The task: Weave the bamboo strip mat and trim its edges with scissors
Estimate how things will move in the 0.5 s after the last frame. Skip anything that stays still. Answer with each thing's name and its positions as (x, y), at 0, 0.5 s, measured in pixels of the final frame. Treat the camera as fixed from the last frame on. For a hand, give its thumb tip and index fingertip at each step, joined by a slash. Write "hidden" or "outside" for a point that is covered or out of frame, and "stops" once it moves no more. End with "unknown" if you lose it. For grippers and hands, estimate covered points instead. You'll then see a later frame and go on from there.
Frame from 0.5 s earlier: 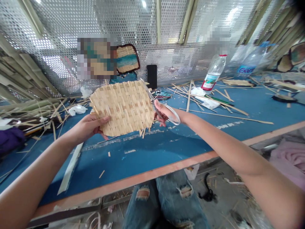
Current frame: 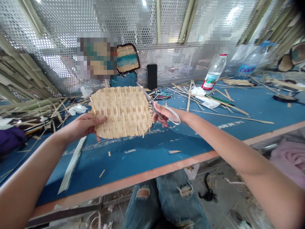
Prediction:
left hand: (106, 121)/(107, 127) (100, 121)/(98, 128)

